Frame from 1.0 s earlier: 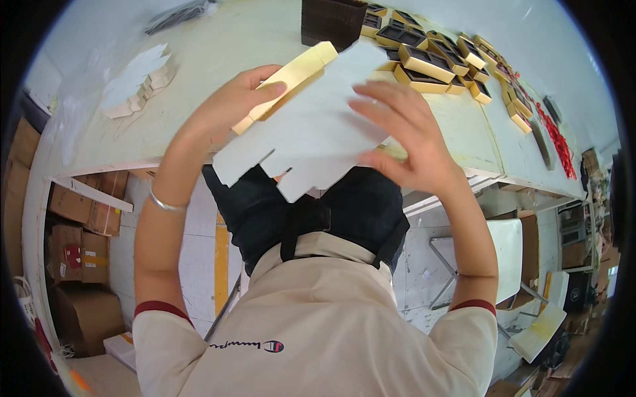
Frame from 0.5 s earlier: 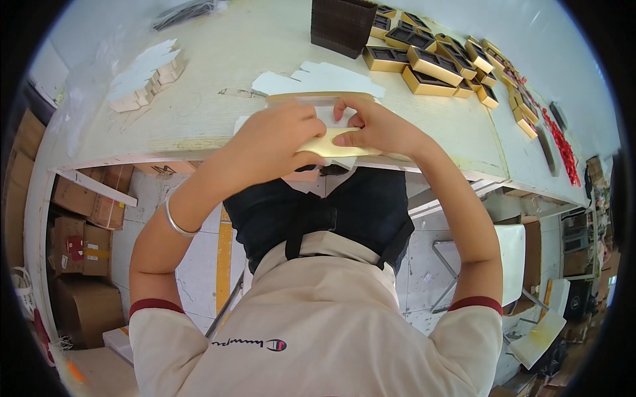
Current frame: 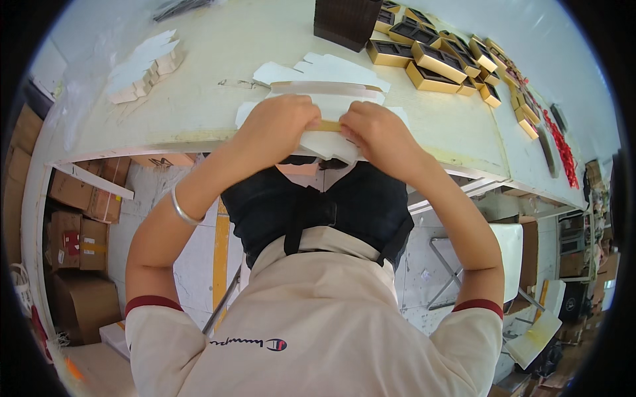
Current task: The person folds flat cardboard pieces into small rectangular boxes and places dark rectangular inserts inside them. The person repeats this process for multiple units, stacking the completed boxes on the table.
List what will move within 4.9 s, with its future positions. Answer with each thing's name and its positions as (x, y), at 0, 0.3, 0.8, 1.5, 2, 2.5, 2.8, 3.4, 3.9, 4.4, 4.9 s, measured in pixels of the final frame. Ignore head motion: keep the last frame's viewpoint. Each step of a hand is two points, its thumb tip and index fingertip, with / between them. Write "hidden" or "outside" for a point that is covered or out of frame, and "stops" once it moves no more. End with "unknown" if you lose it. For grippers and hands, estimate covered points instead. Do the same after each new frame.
gold and white cardboard box: (326, 117) (311, 104) (312, 114) (329, 121) (330, 117) (331, 106) (326, 100) (336, 77) (328, 116) (324, 103) (324, 102)
left hand: (313, 123)/(308, 121) (313, 70)/(304, 66) (305, 94)/(320, 77) (303, 161)/(318, 133) (335, 145)/(327, 131) (327, 118)/(324, 120) (336, 122)/(332, 108) (313, 104)/(319, 78) (306, 142)/(307, 121) (331, 144)/(327, 135) (329, 137)/(323, 133)
right hand: (343, 129)/(345, 122) (345, 118)/(346, 117) (372, 120)/(365, 110) (343, 145)/(352, 140) (342, 152)/(328, 110) (344, 125)/(349, 107) (342, 132)/(345, 121) (361, 102)/(359, 94) (362, 150)/(348, 136) (339, 141)/(337, 116) (356, 165)/(337, 137)

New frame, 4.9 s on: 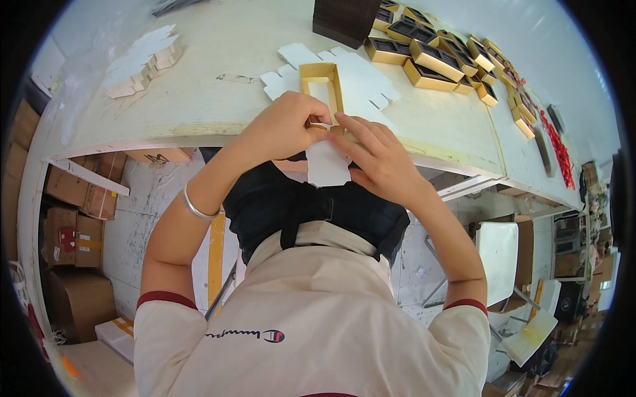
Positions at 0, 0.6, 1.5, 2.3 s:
left hand: (326, 133)/(320, 128) (322, 103)/(321, 102) (323, 131)/(311, 111) (301, 124)/(297, 78)
right hand: (353, 160)/(334, 132) (333, 127)/(330, 112) (319, 74)/(329, 68) outside

